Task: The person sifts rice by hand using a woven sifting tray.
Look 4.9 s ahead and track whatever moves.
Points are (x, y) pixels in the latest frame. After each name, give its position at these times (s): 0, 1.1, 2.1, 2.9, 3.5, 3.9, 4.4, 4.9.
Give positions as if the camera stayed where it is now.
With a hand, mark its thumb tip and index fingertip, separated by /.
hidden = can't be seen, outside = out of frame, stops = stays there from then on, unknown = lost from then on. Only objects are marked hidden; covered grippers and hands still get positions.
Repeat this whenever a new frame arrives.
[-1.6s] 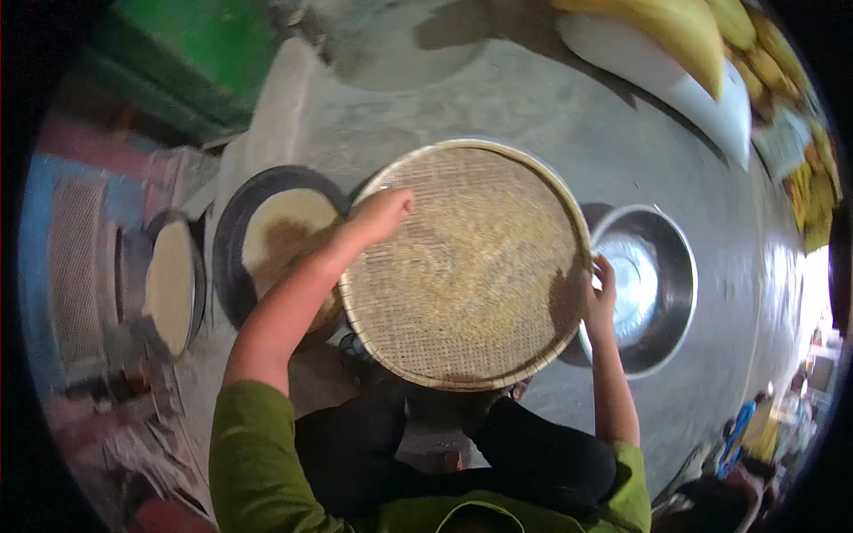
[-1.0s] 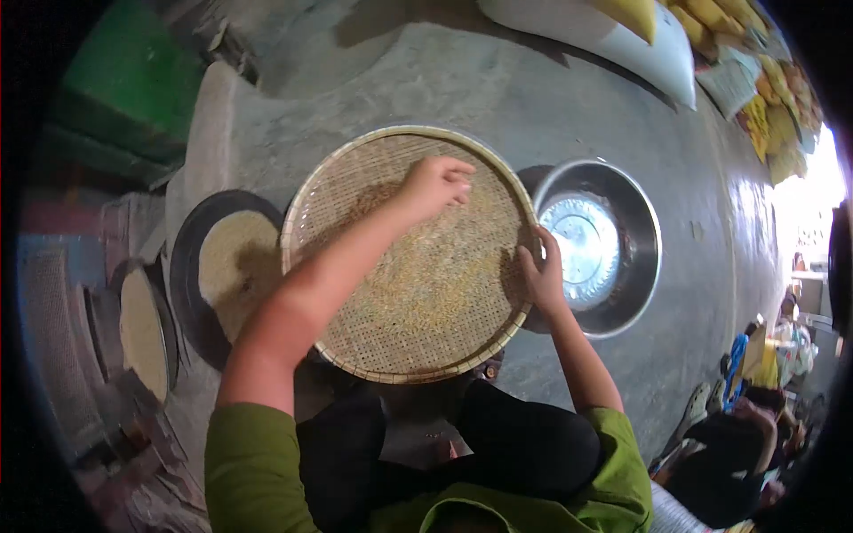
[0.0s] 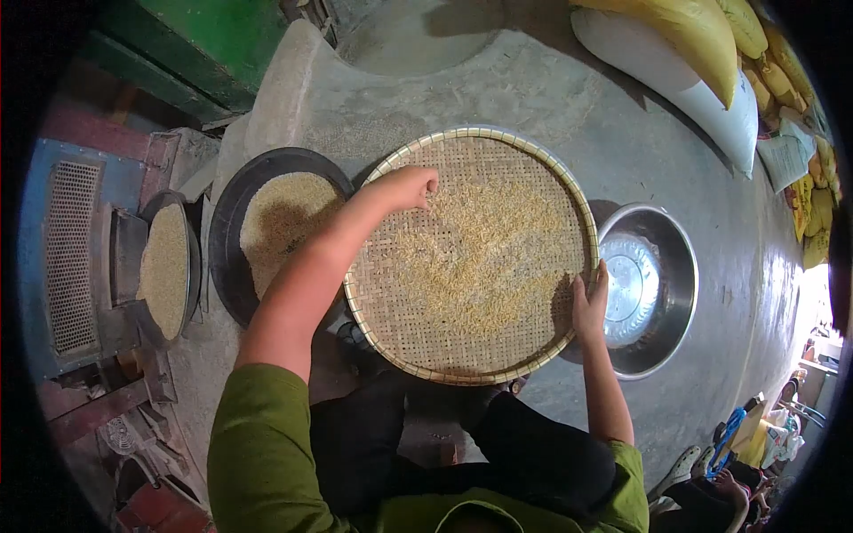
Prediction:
left hand: (425, 206)/(429, 190) (554, 228)/(556, 227) (426, 192)/(419, 187) (418, 188)/(416, 191) (432, 189)/(423, 193) (443, 184)/(439, 183) (551, 212)/(546, 207) (431, 216)/(431, 200)

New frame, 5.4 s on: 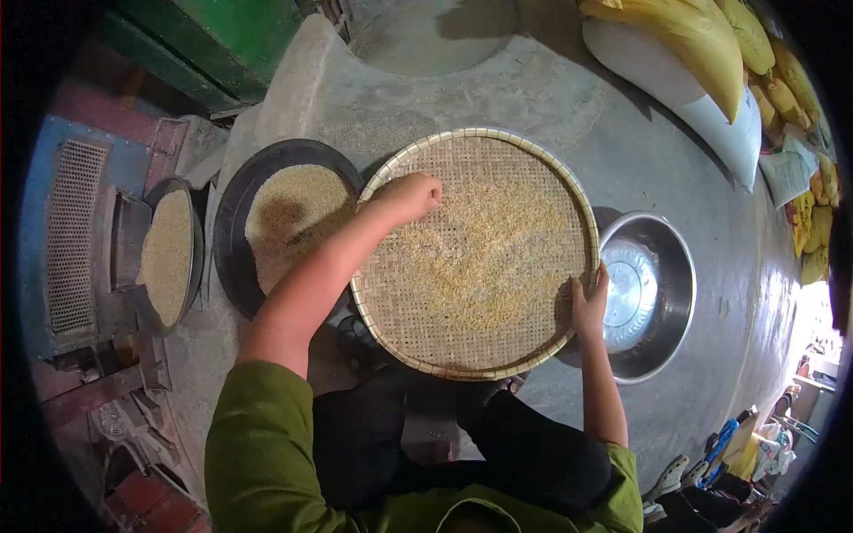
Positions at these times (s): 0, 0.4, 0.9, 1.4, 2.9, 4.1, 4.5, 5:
left hand: (435, 204)/(433, 199) (475, 193)/(465, 194) (579, 225)/(578, 212) (432, 203)/(433, 196) (372, 182)/(364, 166) (379, 193)/(370, 185) stops
right hand: (577, 281)/(601, 262) (577, 281)/(602, 262) (578, 282)/(601, 263) (578, 281)/(602, 262) (593, 272)/(599, 257) (596, 260)/(597, 256) (607, 279)/(608, 263) (579, 271)/(579, 265)

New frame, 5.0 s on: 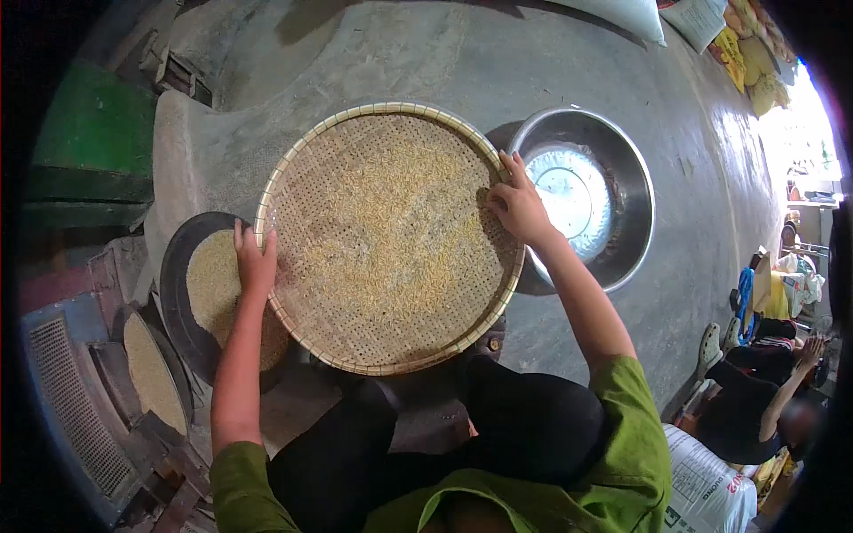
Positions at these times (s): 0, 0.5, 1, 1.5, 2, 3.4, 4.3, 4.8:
right hand: (495, 203)/(493, 198) (534, 192)/(526, 177) (479, 203)/(481, 193) (479, 200)/(479, 194) (506, 192)/(505, 184) (497, 218)/(498, 214) (500, 211)/(501, 207) (525, 202)/(536, 188)

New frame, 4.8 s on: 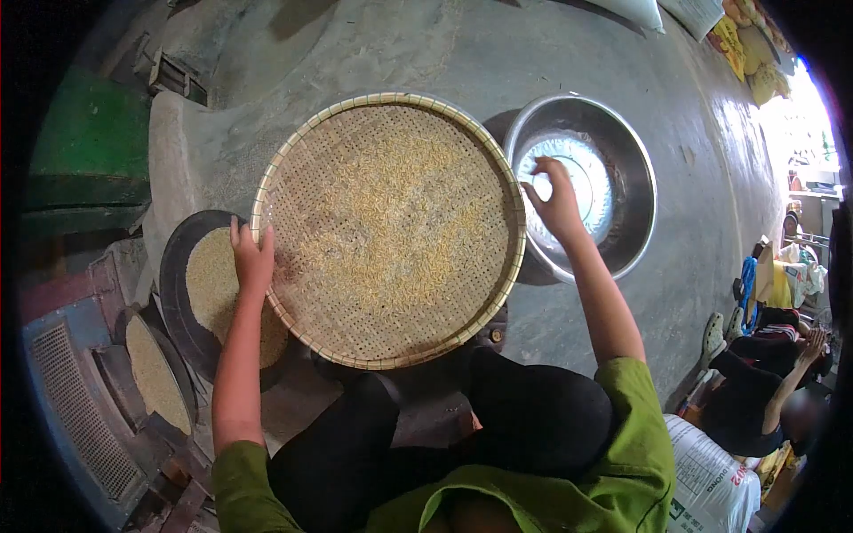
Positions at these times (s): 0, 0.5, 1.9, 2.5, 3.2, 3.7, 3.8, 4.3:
right hand: (525, 190)/(535, 176) (488, 209)/(487, 200) (507, 240)/(505, 222) (507, 232)/(511, 229) (513, 225)/(509, 215) (512, 226)/(513, 221) (526, 213)/(528, 207) (488, 266)/(488, 244)

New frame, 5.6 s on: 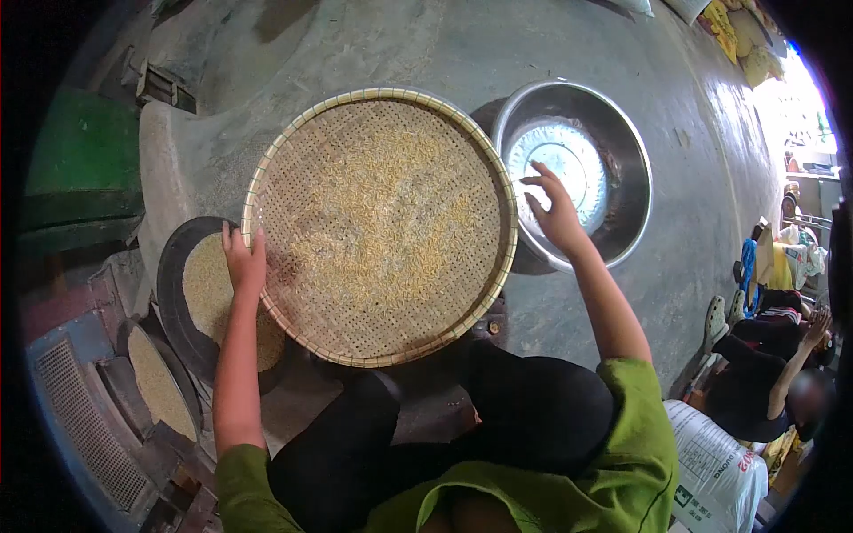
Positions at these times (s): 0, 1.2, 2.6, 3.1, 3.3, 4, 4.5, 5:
right hand: (526, 202)/(526, 189) (509, 205)/(506, 200) (490, 231)/(492, 227) (492, 230)/(490, 226) (510, 215)/(507, 210) (468, 208)/(473, 196) (482, 200)/(484, 196) (542, 197)/(533, 186)

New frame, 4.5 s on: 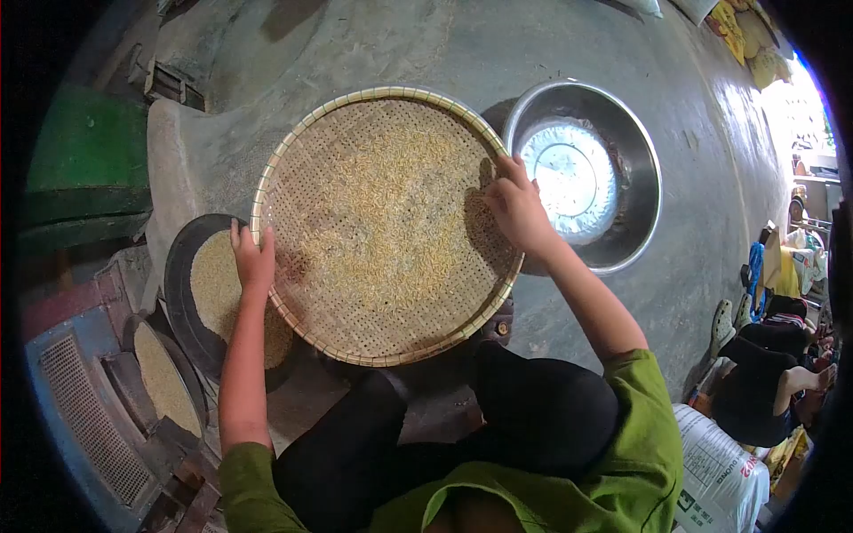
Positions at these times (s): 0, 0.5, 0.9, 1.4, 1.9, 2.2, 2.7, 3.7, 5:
right hand: (493, 201)/(495, 196) (553, 198)/(543, 187) (498, 202)/(494, 194) unknown

